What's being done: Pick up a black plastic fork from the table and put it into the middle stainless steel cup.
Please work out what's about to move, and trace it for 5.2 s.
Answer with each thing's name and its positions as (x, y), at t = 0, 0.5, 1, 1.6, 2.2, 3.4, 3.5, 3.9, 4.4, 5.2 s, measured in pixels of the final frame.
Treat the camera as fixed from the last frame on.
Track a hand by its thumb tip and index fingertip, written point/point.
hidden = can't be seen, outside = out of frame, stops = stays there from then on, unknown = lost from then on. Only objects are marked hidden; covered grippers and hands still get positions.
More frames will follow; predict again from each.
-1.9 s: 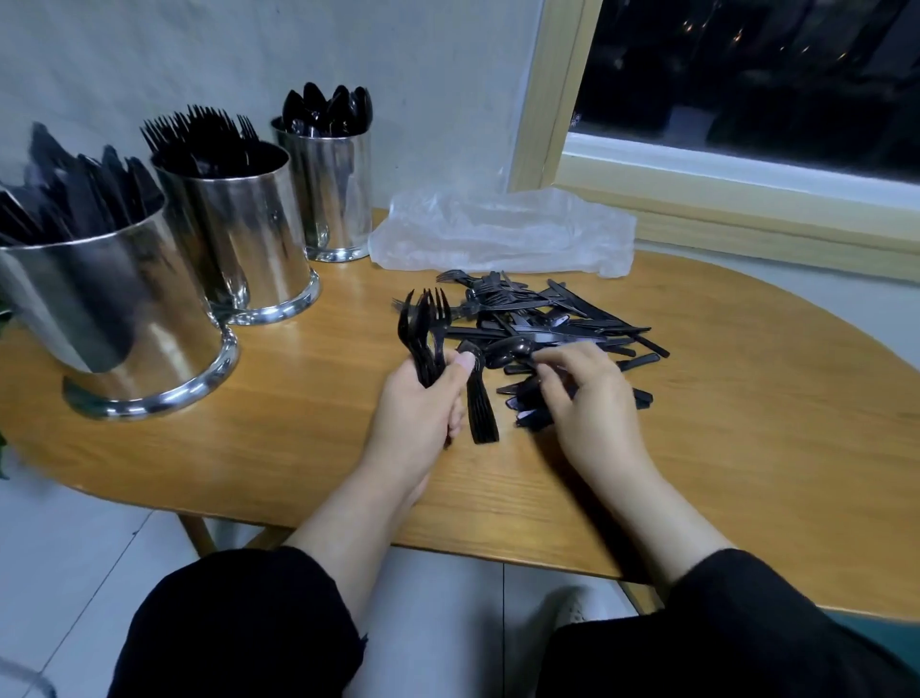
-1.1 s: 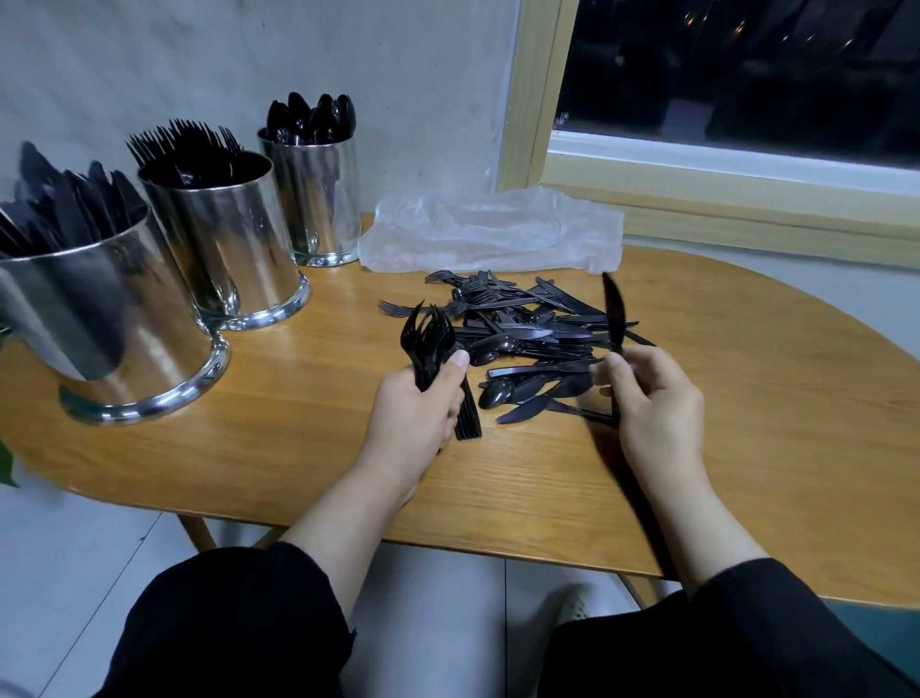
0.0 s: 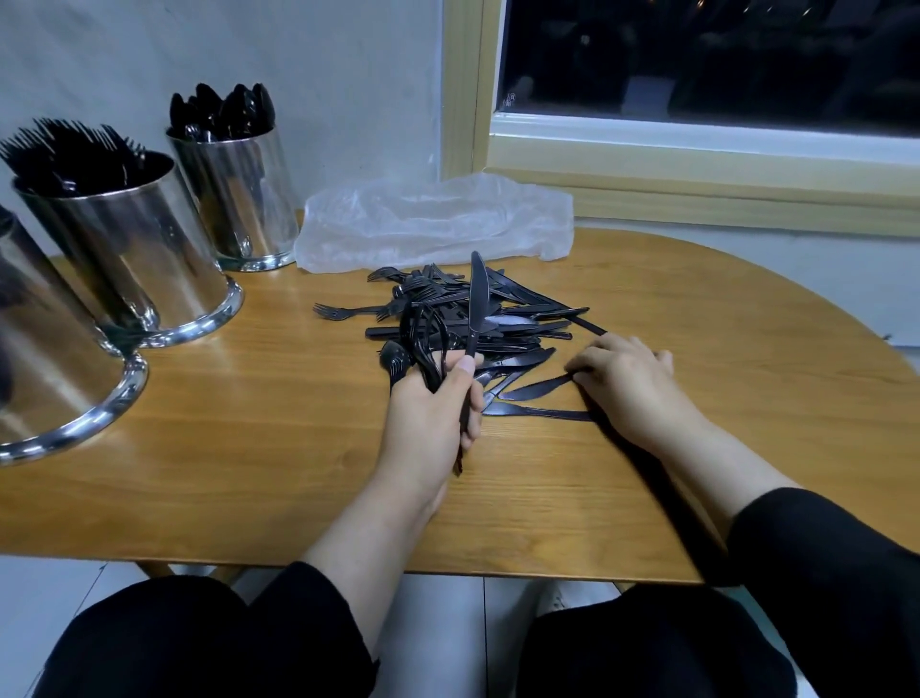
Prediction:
bunch of black plastic forks: (427, 357) (410, 374) (410, 373) (383, 372) (382, 377) (382, 372) (381, 373) (387, 372) (381, 374) (348, 346)
black plastic knife: (476, 331) (454, 348) (452, 338) (416, 325) (422, 323) (417, 315) (407, 314) (416, 314) (412, 307) hidden
black plastic knife: (553, 383) (577, 364) (453, 357) (409, 344) (413, 335) (409, 331) (401, 324) (407, 325) hidden hidden
black plastic knife: (546, 413) (546, 413) (544, 425) (540, 439) (537, 439) (411, 343) (408, 339) hidden hidden hidden
black plastic knife: hidden (540, 412) (540, 412) (540, 412) (540, 412) (535, 418) (534, 421) (530, 376) (413, 359) hidden
left hand: (463, 363)/(481, 373) (444, 374)/(459, 379) (448, 378)/(462, 385) (429, 364)/(457, 372) (426, 368)/(449, 383) (417, 364)/(438, 366) (416, 363)/(431, 388) (428, 364)/(436, 381) (420, 358)/(449, 388) (391, 349)/(396, 360)
right hand: (579, 369)/(565, 367) (603, 379)/(606, 381) (483, 394)/(469, 386) (548, 450)/(556, 441) (549, 455)/(556, 457) (553, 420)/(550, 414) (554, 423)/(552, 421) (534, 399)/(537, 407) (525, 373)/(533, 368) (521, 367)/(541, 380)

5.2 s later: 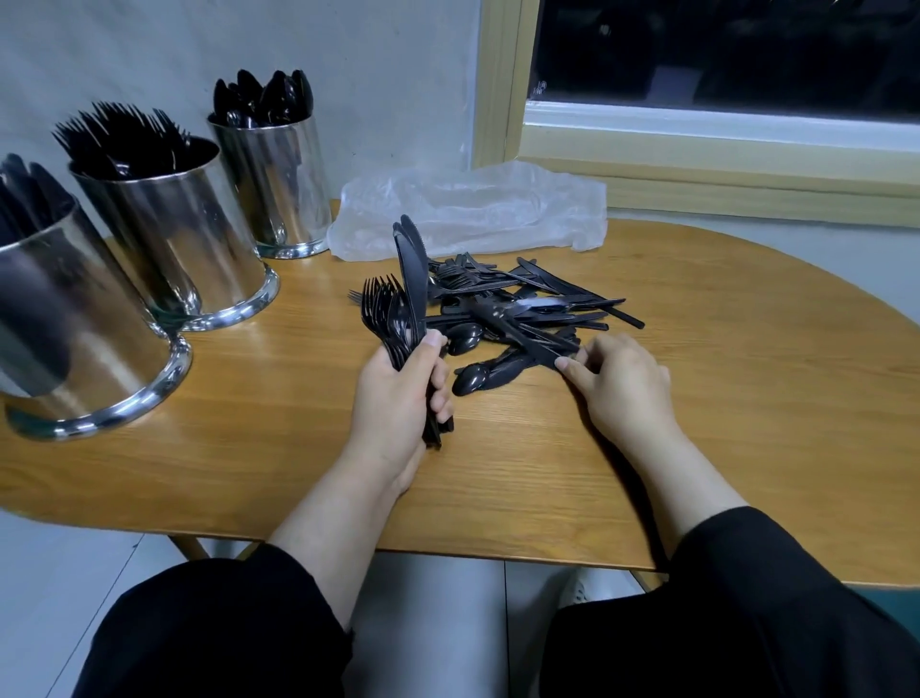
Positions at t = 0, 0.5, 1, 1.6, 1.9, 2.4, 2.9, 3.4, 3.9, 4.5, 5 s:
bunch of black plastic forks: (392, 331) (389, 317) (424, 302) (318, 318) (330, 319) (324, 317) (328, 323) (308, 322) (303, 322) (309, 325) (299, 326)
bunch of black plastic knives: (417, 299) (417, 269) (461, 261) (335, 299) (357, 296) (343, 293) (352, 293) (332, 290) (326, 295) (335, 294) (322, 296)
black plastic spoon: hidden (548, 330) (559, 341) (557, 320) (421, 332) (374, 327) (379, 312) (358, 301) (353, 301) (361, 296) (349, 299)
black plastic spoon: (496, 366) (496, 366) (496, 366) (496, 366) (488, 369) (474, 374) (441, 302) (420, 362) hidden hidden hidden
stack of black plastic spoons: hidden (435, 386) (435, 386) (435, 386) (435, 386) (435, 386) (435, 386) (433, 387) (448, 359) (401, 303) (366, 301)
left hand: (435, 335)/(439, 346) (423, 314)/(442, 321) (448, 308)/(447, 317) (384, 323)/(377, 361) (384, 323)/(403, 344) (373, 320)/(390, 341) (380, 327)/(400, 342) (366, 317)/(387, 348) (354, 317)/(369, 338) (368, 320)/(382, 330) (356, 319)/(372, 315)
right hand: (560, 356)/(580, 370) (576, 342)/(573, 340) (589, 332)/(587, 326) (573, 342)/(568, 341) (442, 359)/(439, 365) (486, 384)/(461, 357) (448, 287)/(443, 296) (409, 372)/(443, 362) (443, 386)/(459, 387) (415, 330)/(394, 340) (386, 329)/(351, 334)

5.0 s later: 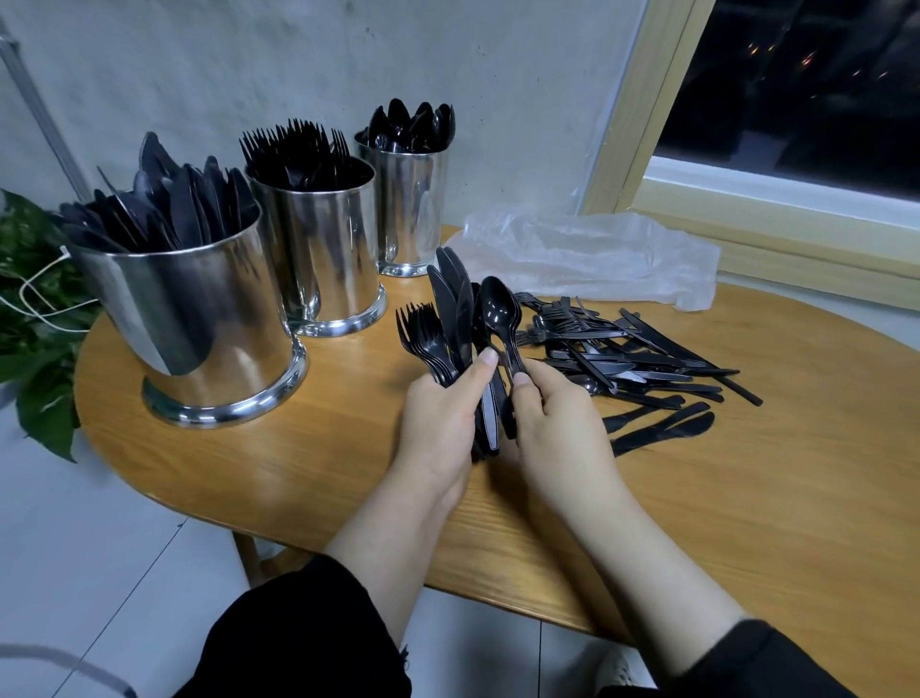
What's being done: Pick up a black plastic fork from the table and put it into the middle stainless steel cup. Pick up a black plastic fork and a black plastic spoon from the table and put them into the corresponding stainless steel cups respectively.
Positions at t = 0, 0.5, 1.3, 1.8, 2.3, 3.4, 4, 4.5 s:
bunch of black plastic forks: (433, 354) (443, 353) (462, 355) (431, 317) outside outside (314, 12) (215, 25)
bunch of black plastic knives: (460, 328) (469, 325) (498, 333) (459, 291) outside outside outside (357, 97)
stack of black plastic spoons: (507, 341) (506, 349) (531, 357) (575, 292) (491, 62) (387, 125) hidden hidden
left hand: (489, 356)/(508, 355) (501, 358)/(519, 358) (526, 368)/(532, 388) (479, 323)/(485, 357) outside outside/(351, 27) (370, 21)/(390, 108) (283, 55)/(337, 142)
right hand: (522, 372)/(489, 373) (508, 376)/(497, 377) (522, 341)/(529, 341) (608, 232)/(600, 243) (520, 6)/(520, 25) (382, 109)/(394, 87) outside/(364, 16) outside/(374, 48)

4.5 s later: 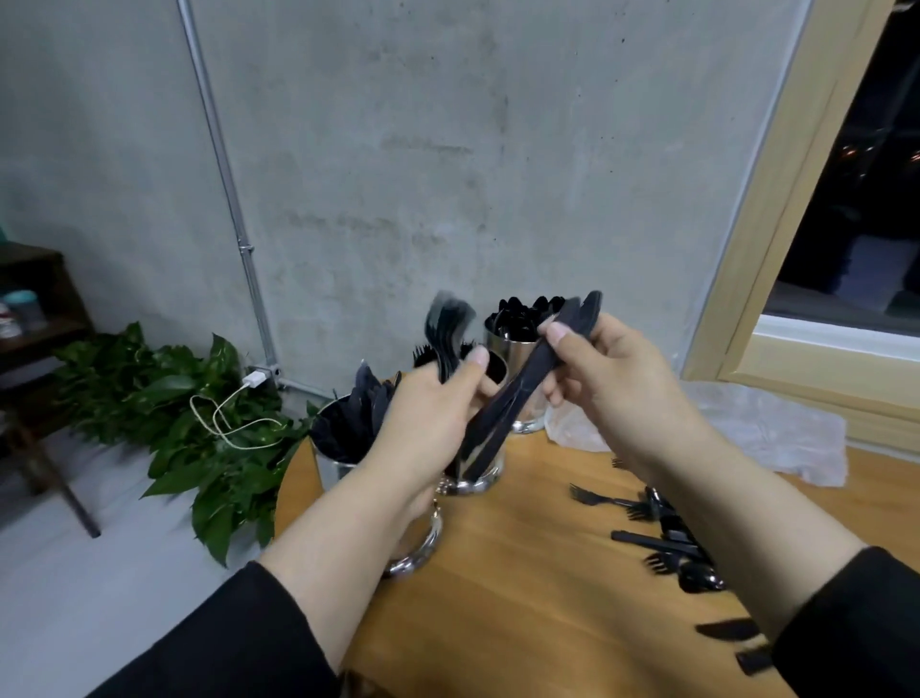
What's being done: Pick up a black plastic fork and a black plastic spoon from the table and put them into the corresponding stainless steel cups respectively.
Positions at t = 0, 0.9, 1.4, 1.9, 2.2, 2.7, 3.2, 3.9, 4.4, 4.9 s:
bunch of black plastic forks: (447, 345) (336, 355) (459, 313) (498, 293) (479, 338) (466, 369) hidden hidden hidden hidden
left hand: (481, 351)/(508, 397) (377, 375)/(378, 406) (495, 361)/(476, 367) (462, 290)/(467, 282) (443, 320)/(462, 312) (451, 327)/(472, 318) (679, 524)/(669, 485) (734, 568)/(717, 545) (639, 517)/(654, 507) (640, 496)/(647, 508)
right hand: (553, 324)/(541, 343) (393, 328)/(398, 315) (470, 296)/(468, 291) (520, 254)/(516, 260) (488, 304)/(485, 305) (508, 340)/(500, 317) (794, 595)/(781, 571) (793, 602)/(786, 573) (724, 545)/(703, 525) (744, 537)/(729, 525)

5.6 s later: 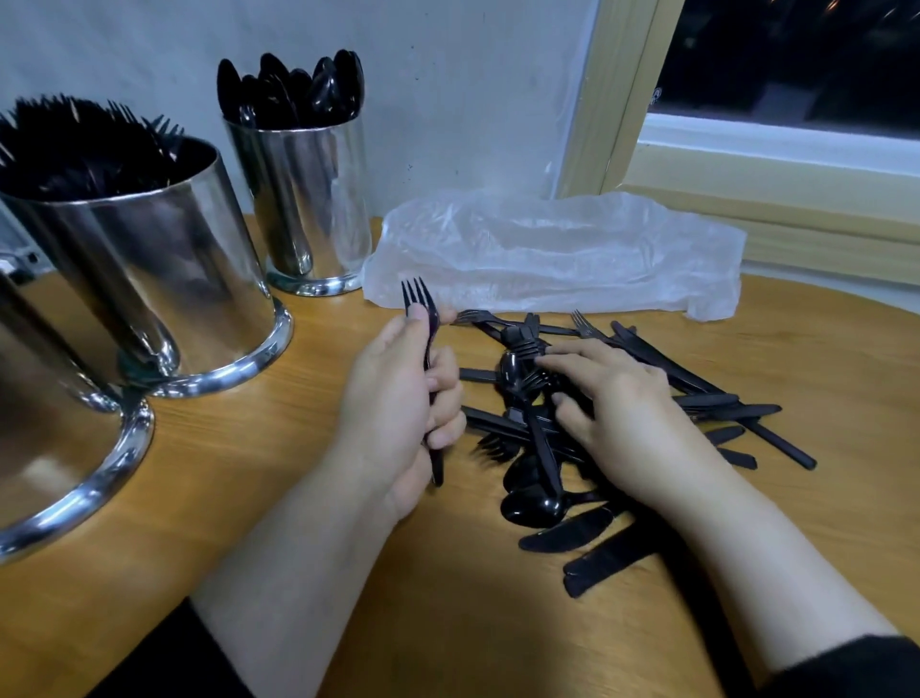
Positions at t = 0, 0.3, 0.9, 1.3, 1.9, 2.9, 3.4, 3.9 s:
black plastic fork: (430, 367) (441, 360) (529, 347) (429, 314) (455, 308) hidden hidden hidden
black plastic fork: hidden (552, 377) (561, 337) (447, 303) (471, 301) hidden hidden hidden
black plastic fork: hidden hidden hidden (541, 372) (604, 332) hidden hidden hidden
bunch of black plastic forks: hidden hidden hidden hidden hidden (355, 344) (411, 365) (390, 359)
black plastic fork: hidden hidden hidden hidden hidden (489, 439) (526, 369) (408, 329)
left hand: (421, 314)/(458, 318) (444, 318)/(475, 323) (539, 344)/(566, 380) (457, 311)/(461, 357) (474, 323)/(504, 349) (381, 344)/(407, 367) (431, 361)/(463, 355) (427, 359)/(414, 415)
right hand: (556, 392)/(533, 356) (563, 387)/(544, 373) (616, 309)/(627, 302) (549, 377)/(540, 337) (637, 298)/(647, 287) (478, 430)/(487, 427) (601, 315)/(605, 340) (545, 424)/(555, 418)

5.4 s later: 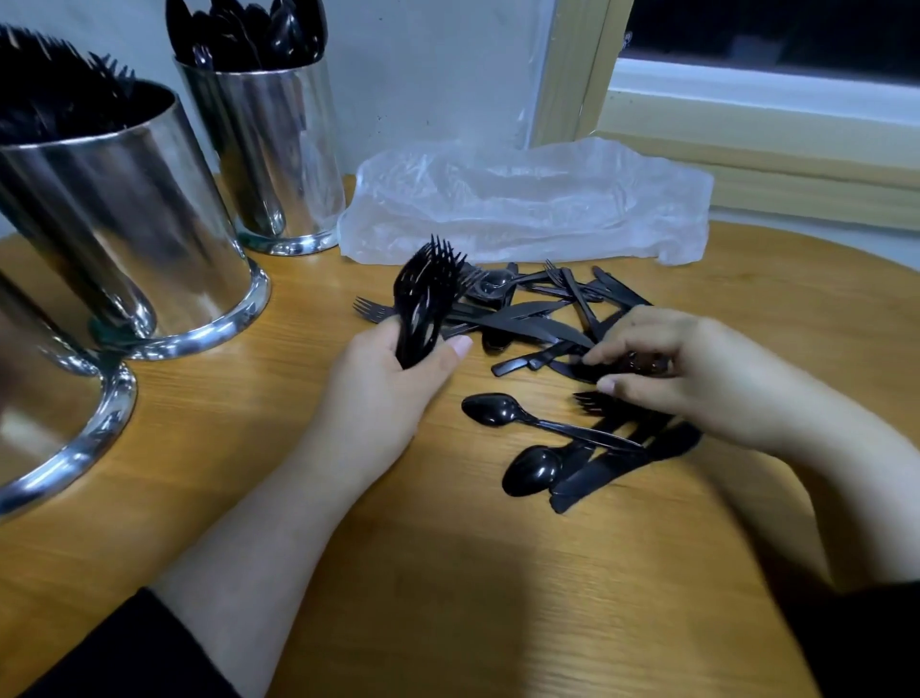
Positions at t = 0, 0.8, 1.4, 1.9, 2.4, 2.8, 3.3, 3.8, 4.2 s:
bunch of black plastic forks: (420, 319) (429, 323) (428, 324) (423, 319) (406, 312) (358, 292) (246, 277) (287, 277) (441, 292)
black plastic fork: (611, 406) (577, 380) (572, 391) (569, 388) (560, 301) (392, 262) hidden hidden hidden
black plastic fork: (391, 312) (391, 312) (391, 312) (391, 312) (391, 312) (383, 310) (372, 308) (404, 262) (482, 247)
left hand: (460, 334)/(439, 368) (463, 338)/(456, 352) (463, 339)/(455, 361) (460, 336)/(458, 353) (445, 322)/(466, 338) (404, 287)/(430, 310) (297, 265)/(300, 284) (321, 268)/(363, 295) (495, 293)/(517, 336)
right hand: (598, 389)/(579, 372) (575, 405)/(549, 374) (561, 389)/(563, 383) (562, 385)/(571, 382) (547, 305)/(563, 307) (448, 285)/(454, 295) (367, 321)/(364, 301) (388, 202)/(377, 206) (542, 166)/(536, 148)

